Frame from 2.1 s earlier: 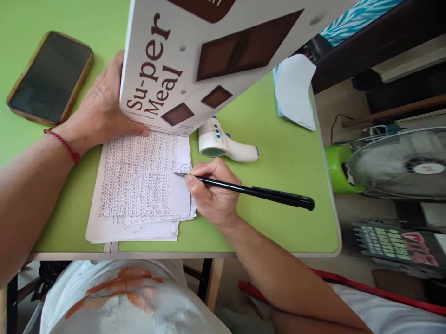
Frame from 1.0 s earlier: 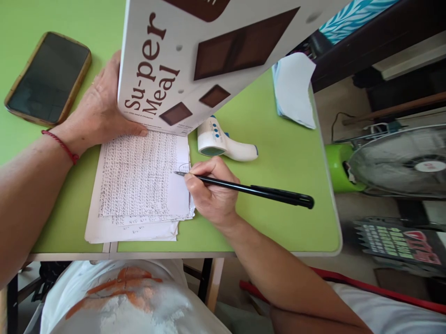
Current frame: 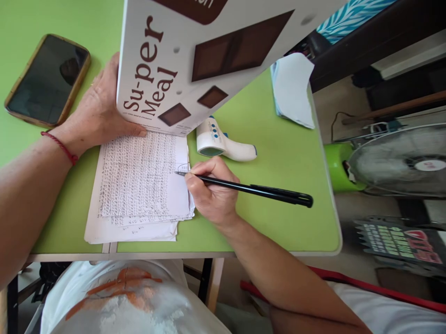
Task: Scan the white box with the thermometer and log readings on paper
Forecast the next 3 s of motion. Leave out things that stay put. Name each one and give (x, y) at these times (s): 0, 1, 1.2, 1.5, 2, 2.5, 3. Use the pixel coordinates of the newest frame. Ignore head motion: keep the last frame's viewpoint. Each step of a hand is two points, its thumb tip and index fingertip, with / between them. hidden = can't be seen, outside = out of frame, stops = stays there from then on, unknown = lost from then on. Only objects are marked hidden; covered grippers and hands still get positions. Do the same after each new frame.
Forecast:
white NutriMotion box: (201, 52) (200, 51) (201, 49) (201, 44) (198, 22) (199, 72) (200, 71)
black pen: (244, 187) (222, 206) (187, 206) (170, 197) stops
white and blue infrared thermometer: (222, 143) (222, 143) (222, 143) (222, 143) (213, 142) hidden (271, 123)
left hand: (146, 136)/(148, 63) (147, 137)/(147, 61) (150, 138)/(144, 56) (155, 135)/(141, 49) (154, 106)/(133, 36) (153, 132)/(139, 70) (158, 128)/(147, 83)
right hand: (188, 175)/(196, 183) (207, 174)/(202, 174) (201, 181)/(193, 184) (201, 181)/(188, 180) (218, 155)/(219, 132) (224, 227)/(237, 182) (211, 170)/(201, 154)

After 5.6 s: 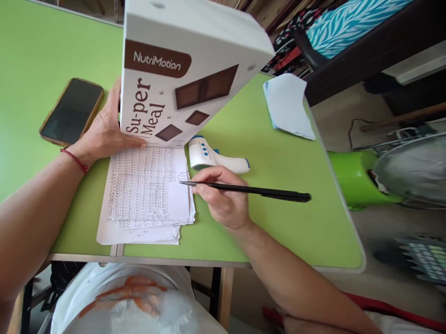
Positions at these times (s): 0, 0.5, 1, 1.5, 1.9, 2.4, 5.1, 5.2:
black pen: (245, 190) (232, 195) (228, 197) (231, 195) (230, 196) (231, 197) (220, 224) (213, 224)
left hand: (150, 148)/(144, 93) (150, 146)/(140, 89) (149, 145)/(137, 72) unknown
right hand: (196, 185)/(199, 186) (183, 185)/(188, 190) (181, 186)/(185, 192) (183, 186)/(187, 190) (182, 187)/(187, 191) (184, 186)/(189, 190) (204, 188)/(196, 189) (205, 188)/(196, 190)

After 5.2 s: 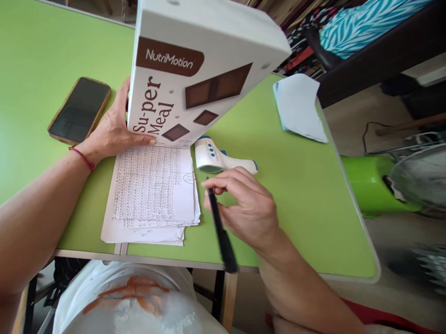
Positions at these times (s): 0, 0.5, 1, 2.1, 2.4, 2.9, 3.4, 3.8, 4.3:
white NutriMotion box: (193, 76) (191, 69) (189, 69) (233, 106) (234, 106) (239, 96) (194, 64) (188, 66) (189, 73)
black pen: (220, 225) (172, 206) (172, 206) (172, 206) (172, 206) (172, 206) (172, 206) (172, 206) (275, 182)
white and blue infrared thermometer: (220, 160) (220, 160) (223, 153) (287, 164) (278, 165) (278, 164) (214, 158) (213, 161) (217, 163)
left hand: (157, 146)/(147, 77) (159, 139)/(150, 96) (157, 135)/(143, 91) (192, 160)/(168, 126) (191, 161)/(167, 123) (187, 158)/(170, 120) (152, 131)/(142, 80) (153, 126)/(149, 87) (153, 146)/(141, 79)
right hand: (211, 190)/(202, 191) (207, 182)/(197, 175) (219, 169)/(228, 148) (238, 207)/(228, 170) (231, 206)/(227, 174) (230, 211)/(228, 168) (216, 173)/(215, 149) (215, 175)/(209, 156) (208, 196)/(212, 198)

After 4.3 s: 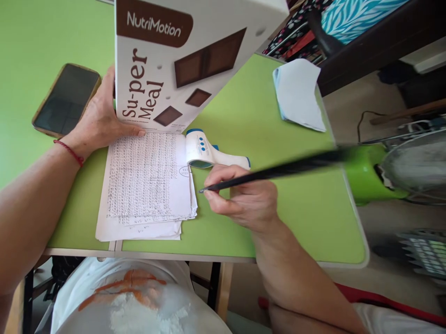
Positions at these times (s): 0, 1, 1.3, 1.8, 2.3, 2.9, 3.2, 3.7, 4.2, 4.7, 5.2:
black pen: (272, 173) (232, 197) (232, 197) (234, 197) (237, 196) (238, 198) (237, 198) (239, 198) (254, 210) (161, 205) (164, 203)
right hand: (203, 189)/(207, 191) (182, 183)/(188, 191) (183, 185)/(188, 192) (183, 184)/(189, 192) (186, 183)/(191, 191) (188, 183)/(192, 190) (187, 183)/(191, 191) (188, 182)/(193, 190) (197, 182)/(198, 187) (193, 197)/(182, 200) (209, 167)/(209, 145)

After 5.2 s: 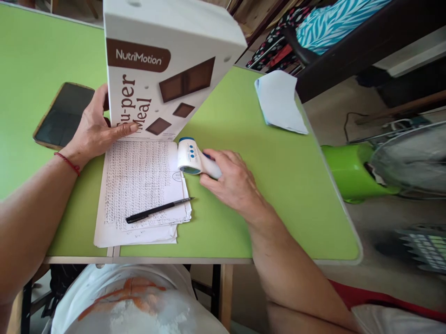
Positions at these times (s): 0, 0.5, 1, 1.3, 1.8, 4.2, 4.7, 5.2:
white NutriMotion box: (165, 71) (199, 106) (202, 111) (203, 111) (205, 111) (168, 78) stops
black pen: (159, 209) (159, 209) (159, 209) (159, 209) (159, 209) (226, 201) stops
white and blue infrared thermometer: (197, 161) (261, 164) (242, 164) (236, 166) (236, 167) (199, 163) stops
left hand: (141, 132)/(125, 88) (169, 155)/(150, 123) (173, 161)/(154, 128) (171, 162)/(152, 129) (172, 163)/(152, 131) (144, 140)/(124, 88) (143, 141)/(121, 89) (141, 141)/(125, 89)
right hand: (202, 172)/(201, 152) (239, 198)/(230, 189) (217, 195)/(212, 179) (214, 201)/(208, 185) (216, 202)/(204, 183) (179, 190)/(184, 196) stops

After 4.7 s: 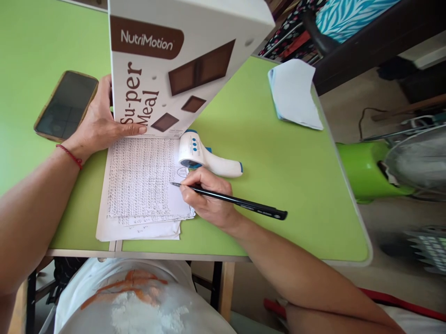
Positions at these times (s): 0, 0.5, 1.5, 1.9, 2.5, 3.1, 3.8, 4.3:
white NutriMotion box: (175, 63) (174, 64) (174, 63) (174, 63) (174, 63) (173, 63) (168, 55) (169, 59)
black pen: (229, 199) (232, 200) (232, 199) (234, 201) (234, 198) (236, 198) (171, 200) (169, 197)
white and blue infrared thermometer: (206, 158) (206, 158) (206, 158) (206, 158) (206, 158) (206, 158) (206, 158) (197, 156)
right hand: (181, 187)/(187, 195) (184, 186)/(189, 193) (185, 186)/(191, 194) (186, 186)/(191, 195) (187, 185)/(192, 194) (188, 185)/(194, 194) (199, 194)/(196, 201) (204, 170)/(200, 148)

